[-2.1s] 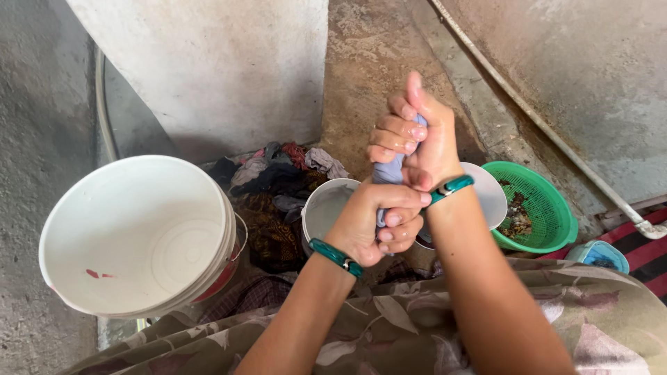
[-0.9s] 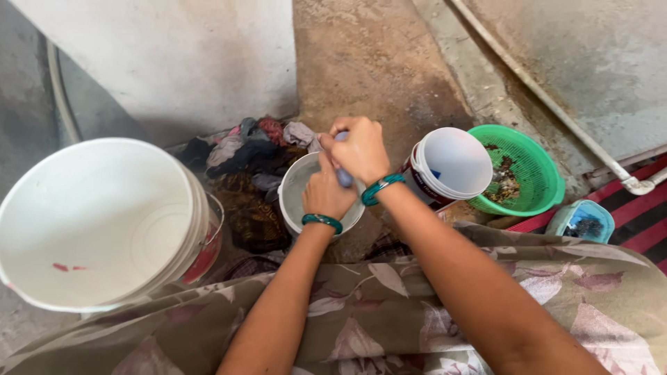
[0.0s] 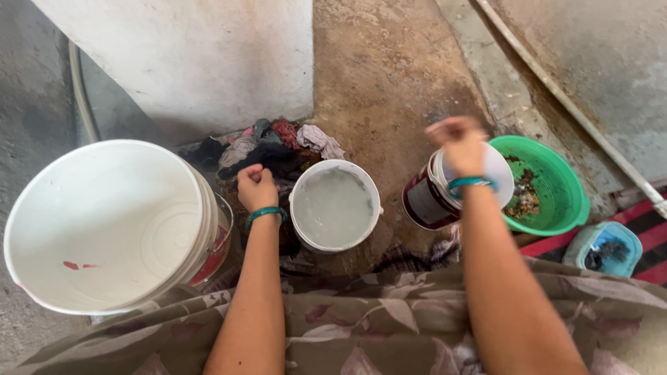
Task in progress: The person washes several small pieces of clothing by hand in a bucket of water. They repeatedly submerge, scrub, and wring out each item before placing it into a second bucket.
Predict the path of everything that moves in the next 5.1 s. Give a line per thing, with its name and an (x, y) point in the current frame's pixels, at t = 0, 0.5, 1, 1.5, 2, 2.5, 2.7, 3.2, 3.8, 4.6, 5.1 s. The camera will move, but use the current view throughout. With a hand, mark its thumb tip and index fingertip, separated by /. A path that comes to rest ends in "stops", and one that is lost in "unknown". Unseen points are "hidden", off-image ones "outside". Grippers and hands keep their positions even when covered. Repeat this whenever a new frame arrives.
small lavender garment: (456, 163) (442, 188) stops
navy blue underwear: (271, 157) (268, 157) (271, 159) (332, 146) (322, 187) (325, 212) (338, 215) (338, 205) (328, 202) stops
left hand: (267, 164)/(260, 161) (271, 170)/(263, 159) (272, 132)/(267, 132) (287, 135)/(283, 129) (318, 220)/(321, 200) (317, 232)/(319, 227) (334, 219)/(324, 214) (335, 190)/(329, 189) (332, 226)/(327, 210) (306, 199)/(315, 185) (314, 205)/(316, 191)
right hand: (430, 122)/(439, 118) (347, 186)/(350, 177) (342, 180)/(342, 176) (348, 156)/(346, 139) (324, 231)/(320, 209) (335, 237)/(332, 228) (343, 223)/(341, 202) (334, 198)/(343, 195) (330, 206)/(337, 193) (357, 189)/(346, 182) (344, 207)/(331, 195)

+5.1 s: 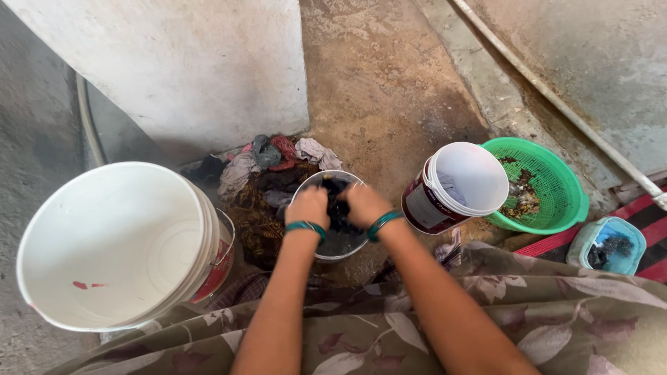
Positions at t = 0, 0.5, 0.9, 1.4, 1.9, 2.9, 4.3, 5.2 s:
navy blue underwear: (336, 206) (335, 209) (337, 223) (337, 190) (331, 208) (343, 209) (369, 169) (324, 182)
left hand: (321, 211)/(323, 197) (327, 221)/(331, 219) (327, 213)/(335, 200) (282, 168)/(265, 155) (320, 175)/(319, 183) (325, 198)/(333, 186) (370, 210)/(365, 205) (329, 188)/(341, 172)
right hand: (352, 211)/(339, 200) (340, 226)/(340, 227) (332, 213)/(329, 206) (403, 168)/(399, 149) (337, 212)/(327, 187) (353, 200)/(343, 189) (376, 153)/(368, 136) (326, 176)/(326, 162)

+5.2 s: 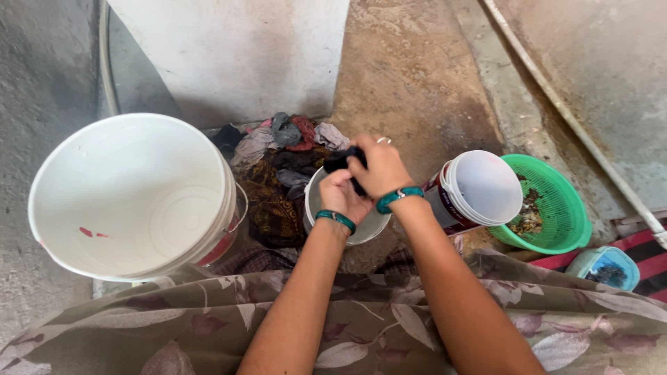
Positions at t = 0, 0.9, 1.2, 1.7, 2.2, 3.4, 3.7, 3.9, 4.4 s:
navy blue underwear: (347, 165) (378, 162) (360, 178) (359, 192) (383, 159) (358, 186) (362, 185) (364, 184) (372, 183)
left hand: (351, 171)/(364, 157) (387, 179)/(393, 177) (371, 208)/(359, 198) (360, 215)/(352, 197) (384, 173)/(403, 170) (374, 206)/(347, 191) (372, 198)/(346, 175) (376, 199)/(340, 155) (385, 196)/(390, 187)
right hand: (351, 158)/(353, 144) (381, 125)/(359, 115) (346, 139)/(347, 131) (350, 156)/(360, 148) (410, 141)/(390, 108) (353, 150)/(363, 145) (359, 145)/(367, 135) (357, 149)/(355, 133) (326, 172)/(327, 182)

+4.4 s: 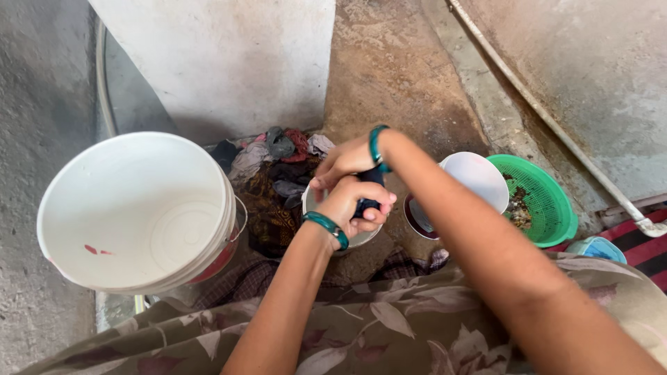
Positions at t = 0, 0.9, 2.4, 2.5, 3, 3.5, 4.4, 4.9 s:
navy blue underwear: (369, 187) (361, 148) hidden (351, 190) (367, 162) (414, 173) (383, 175) (439, 171)
left hand: (383, 198)/(387, 190) (357, 136)/(373, 145) (358, 203)/(353, 199) (359, 207)/(354, 192) (391, 183)/(379, 174) (417, 157)/(444, 143) (404, 196)/(398, 192) (367, 205)/(349, 191)
right hand: (325, 179)/(326, 189) (413, 84)/(393, 93) (318, 158)/(318, 154) (326, 151)/(324, 153) (407, 87)/(375, 82) (433, 117)/(363, 82) (359, 116)/(356, 116) (350, 157)/(350, 151)

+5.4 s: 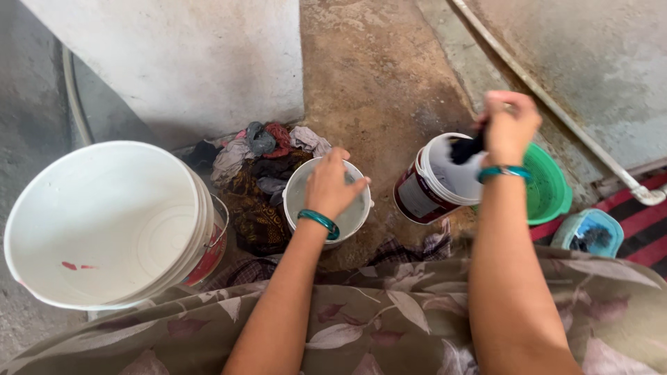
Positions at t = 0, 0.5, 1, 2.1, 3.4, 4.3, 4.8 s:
gray underwear: (260, 139) (260, 139) (257, 143) (308, 176) (326, 198) (333, 204) (331, 188)
left hand: (367, 180)/(345, 156) (277, 149)/(265, 144) (278, 172)/(271, 159) (262, 156)/(255, 154) (319, 212)/(318, 213) (304, 196)/(300, 189) (317, 195)/(318, 172)
right hand: (488, 97)/(493, 94) (351, 175)/(361, 151) (350, 188)/(348, 180) (340, 177)/(338, 154) (341, 220)/(337, 216) (360, 217)/(354, 199) (352, 190)/(336, 187)

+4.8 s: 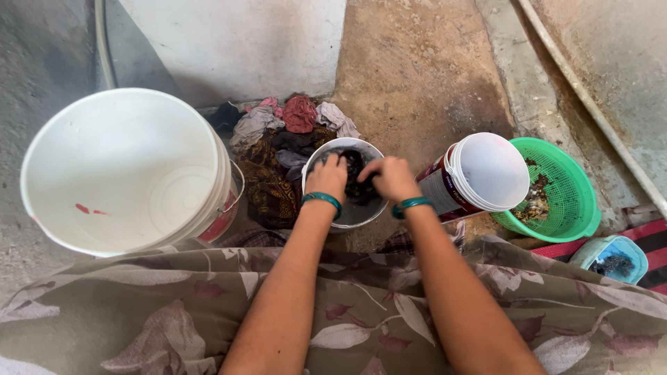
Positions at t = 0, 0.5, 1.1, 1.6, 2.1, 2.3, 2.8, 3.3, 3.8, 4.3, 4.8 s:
gray underwear: (354, 175) (347, 178) (353, 166) (356, 157) (342, 169) (350, 169) (362, 170) (352, 170) (380, 143) (366, 140) (348, 144)
left hand: (338, 179)/(343, 155) (338, 194)/(340, 190) (322, 158)/(331, 144) (358, 151)/(350, 146) (324, 125)/(323, 123) (336, 152)/(338, 146) (335, 151)/(335, 144) (334, 153)/(333, 142) (386, 171)/(374, 169) (385, 174)/(376, 183) (361, 136)/(364, 135)
right hand: (375, 180)/(359, 174) (357, 196)/(357, 196) (380, 170)/(377, 146) (354, 178)/(345, 144) (354, 181)/(351, 162) (355, 189)/(350, 173) (371, 168)/(380, 152) (356, 178)/(349, 162) (393, 136)/(381, 114) (387, 106)/(374, 86) (392, 122)/(388, 106)

